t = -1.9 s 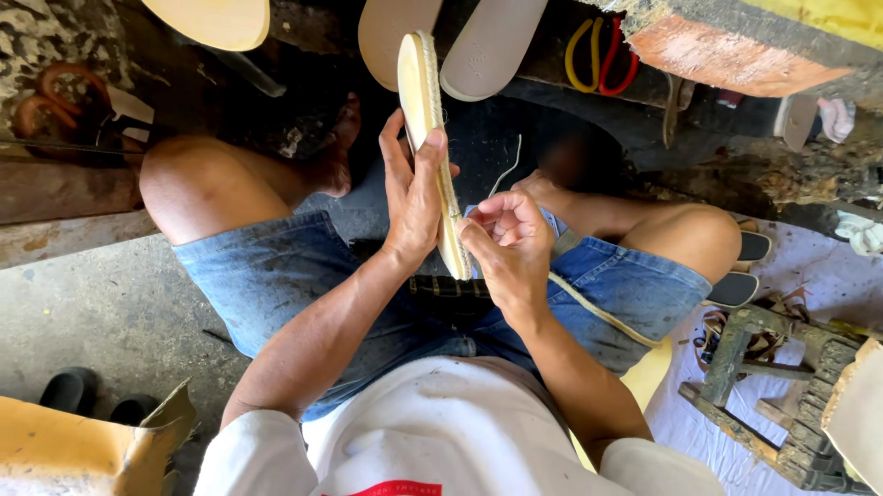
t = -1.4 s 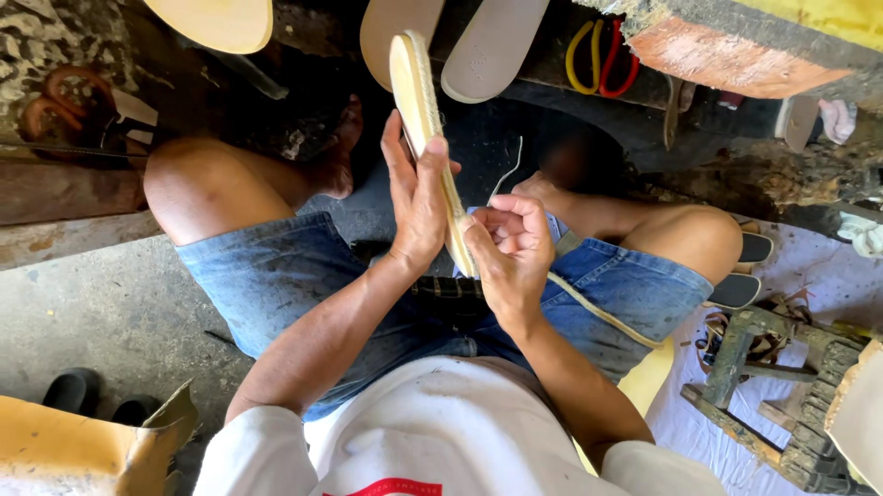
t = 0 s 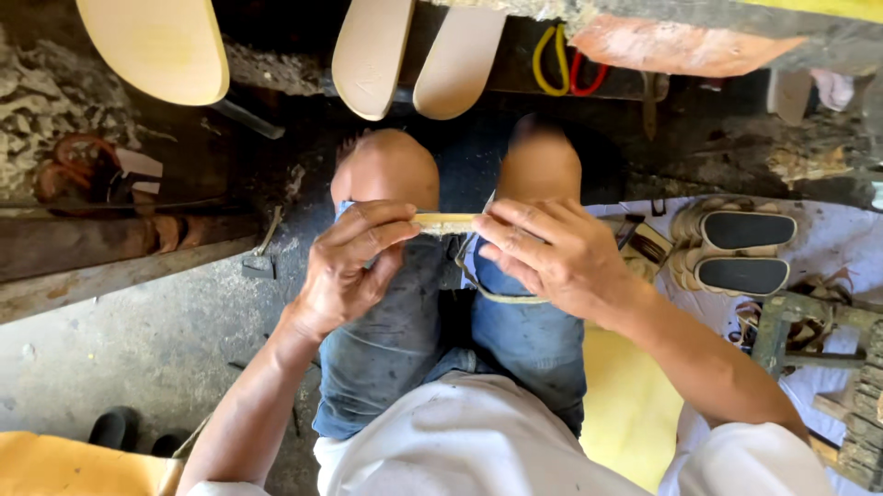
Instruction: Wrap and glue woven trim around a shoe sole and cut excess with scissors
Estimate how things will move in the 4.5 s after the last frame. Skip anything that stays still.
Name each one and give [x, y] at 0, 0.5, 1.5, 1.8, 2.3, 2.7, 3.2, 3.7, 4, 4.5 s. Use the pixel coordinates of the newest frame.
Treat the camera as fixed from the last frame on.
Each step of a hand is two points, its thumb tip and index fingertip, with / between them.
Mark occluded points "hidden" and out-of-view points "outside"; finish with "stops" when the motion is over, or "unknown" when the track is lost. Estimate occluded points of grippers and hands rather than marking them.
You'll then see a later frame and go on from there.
cream shoe sole with woven edging: [462, 223] [460, 224] [489, 220] [502, 222] [545, 227] [493, 283] [445, 234] [494, 265] [484, 293] [507, 250]
left hand: [411, 237]/[422, 231] [432, 241]/[436, 233] [438, 234]/[416, 190] [433, 227]/[416, 189] [483, 260]/[455, 190] [500, 180]/[499, 185] [408, 134]/[408, 144] [461, 267]/[469, 230] [504, 246]/[487, 255] [400, 263]/[394, 187]
right hand: [497, 232]/[474, 221] [464, 237]/[448, 231] [477, 231]/[462, 213] [535, 222]/[518, 206] [622, 177]/[653, 122] [509, 202]/[500, 155] [494, 276]/[511, 216] [580, 208]/[612, 146] [546, 205]/[563, 133] [570, 264]/[554, 241]

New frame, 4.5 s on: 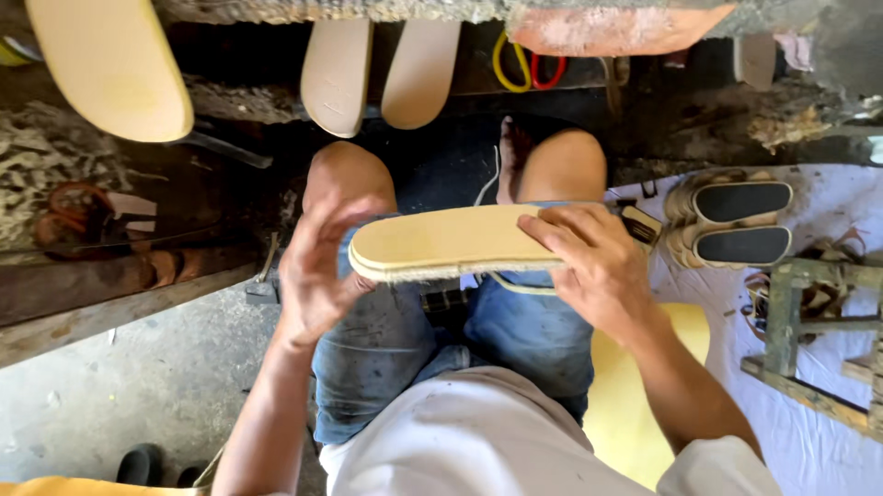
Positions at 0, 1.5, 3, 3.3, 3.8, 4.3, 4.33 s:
cream shoe sole with woven edging: [469, 241] [434, 228] [425, 241] [424, 234] [445, 274] [363, 233] [353, 238]
left hand: [363, 264]/[351, 194] [397, 251]/[400, 243] [291, 165]/[346, 163] [266, 174]/[328, 163] [335, 302]/[330, 273] [319, 351]/[303, 335] [313, 359]/[297, 342]
right hand: [535, 249]/[518, 228] [420, 240]/[413, 243] [494, 230]/[463, 209] [491, 230]/[470, 205] [498, 228]/[494, 195] [436, 309]/[421, 316] [435, 299]/[421, 312]

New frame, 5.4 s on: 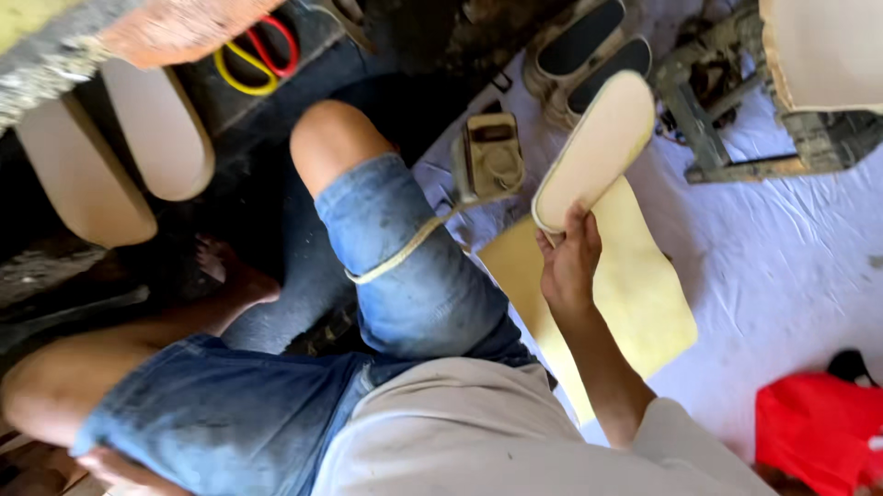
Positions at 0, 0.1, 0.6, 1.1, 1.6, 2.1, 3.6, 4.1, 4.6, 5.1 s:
cream shoe sole with woven edging: [595, 152] [587, 148] outside outside stops
long woven trim strip: [403, 254] [403, 254] [403, 254] [362, 268] [403, 276] [332, 225] hidden hidden [107, 366] [259, 286]
right hand: [576, 204]/[572, 196] [568, 202]/[563, 193] [404, 23]/outside [353, 289]/[342, 257] [412, 277]/[411, 276] [460, 170]/[453, 160] [463, 127]/[480, 104] [460, 162]/[501, 111] [462, 147]/[465, 129] [403, 146]/[401, 138]

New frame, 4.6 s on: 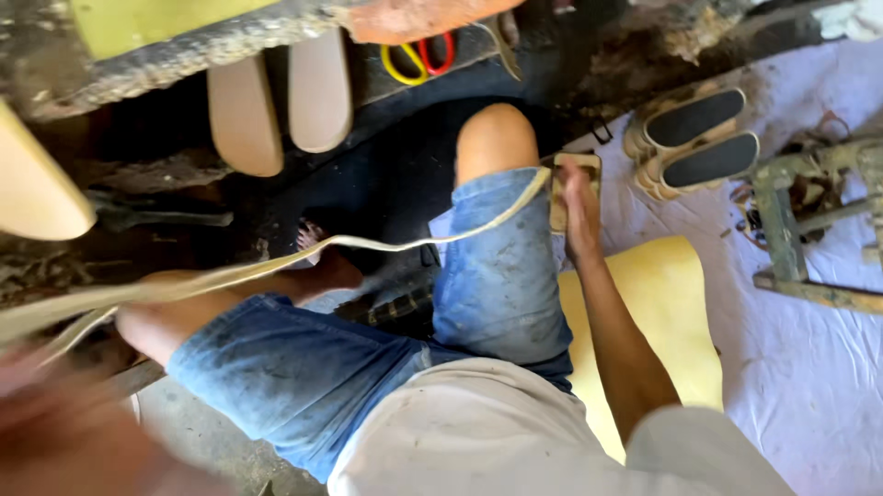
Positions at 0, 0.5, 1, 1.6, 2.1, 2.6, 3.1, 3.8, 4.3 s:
long woven trim strip: [262, 269] [351, 248] [330, 279] [372, 220] [383, 291] [329, 236] [307, 226] [325, 225] [365, 220]
left hand: [13, 356]/[7, 341] [326, 251]/[336, 246] [389, 277]/[384, 261] [251, 244]/[259, 234] [346, 248]/[358, 255] [165, 264]/[168, 252] [249, 230]/[271, 226] [279, 218]/[280, 222] [308, 213]/[314, 214]
right hand: [572, 181]/[576, 165] [536, 164]/[536, 156] [354, 254]/[348, 223] [459, 239]/[459, 229] [411, 316]/[398, 313] [512, 162]/[526, 163] [395, 65]/[400, 43] [347, 182]/[327, 180] outside

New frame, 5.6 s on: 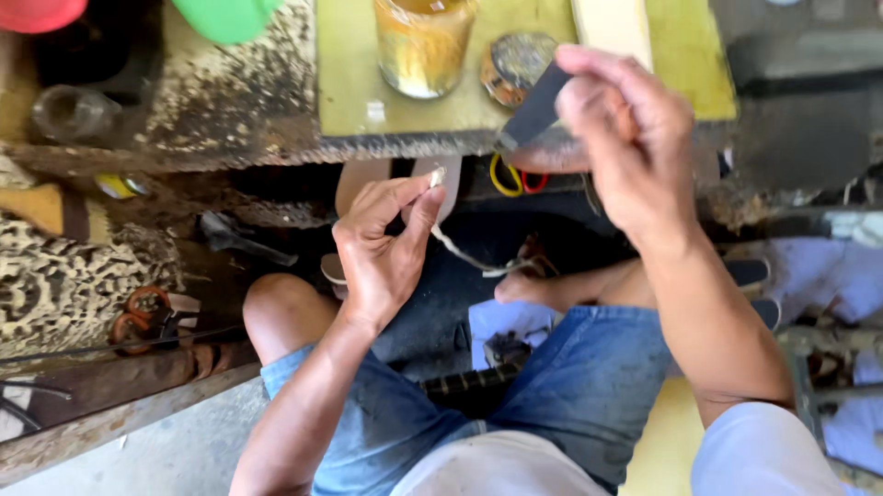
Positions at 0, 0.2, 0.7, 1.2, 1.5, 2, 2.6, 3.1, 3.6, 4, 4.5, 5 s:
plain cream shoe sole: [335, 270] [335, 270] [335, 270] [335, 270] [335, 270] [335, 270] [335, 270] [335, 270] [335, 270] [335, 270] [369, 270] [378, 270]
long woven trim strip: [462, 255] [498, 257] [509, 256] [499, 259] [465, 323] [467, 286] [465, 292] [481, 292] [477, 305] [499, 271] [479, 261] [464, 260]
flat black glue spreader: [534, 107] [523, 173] [513, 175] [527, 188] [525, 249] [534, 270] [521, 299] [551, 136] [556, 59] stops
left hand: [435, 194]/[431, 184] [464, 207]/[466, 198] [475, 210]/[476, 209] [458, 238]/[465, 238] [466, 304]/[481, 307] [483, 320]/[478, 319] [474, 330]/[479, 329] [461, 312]/[459, 312] [475, 326]/[476, 321] [479, 272]/[482, 270] [353, 267]/[320, 272] [351, 268]/[342, 278]
right hand: [563, 92]/[554, 59] [545, 165]/[553, 127] [530, 164]/[536, 130] [538, 186]/[544, 155] [544, 246]/[547, 209] [556, 263]/[559, 231] [540, 300]/[548, 267] [559, 142]/[570, 122] [562, 90]/[571, 63] [487, 299]/[481, 298] [465, 282]/[470, 297] [445, 296]/[448, 307]

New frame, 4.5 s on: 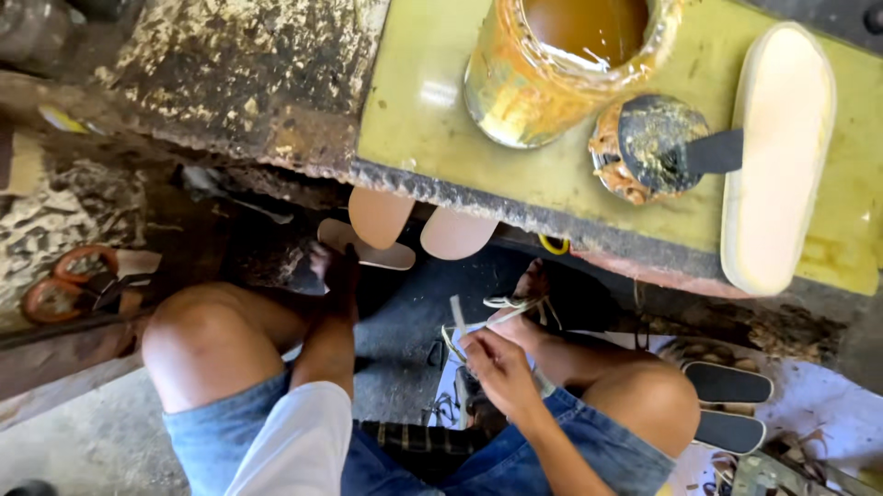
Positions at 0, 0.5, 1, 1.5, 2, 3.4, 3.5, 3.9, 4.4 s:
plain cream shoe sole: [366, 248] [373, 250] [458, 374] [440, 485] [480, 463] [468, 445] [474, 451] [488, 442] [476, 438]
long woven trim strip: [490, 321] [473, 309] [571, 317] [569, 382] [811, 493] [589, 407] [591, 456] [561, 490] [515, 455]
left hand: [350, 242]/[313, 237] [347, 243]/[335, 248] [388, 347]/[380, 324] [334, 428]/[175, 460] [394, 404]/[377, 334] [402, 414]/[379, 364] [403, 427]/[391, 382] [420, 424]/[417, 406] [415, 413]/[415, 396]
right hand: [466, 341]/[466, 358] [439, 344]/[438, 356] [563, 328]/[557, 326] [567, 403]/[566, 386] outside [607, 438]/[602, 417] [623, 484]/[612, 462] outside/[578, 492] [525, 469]/[529, 458]

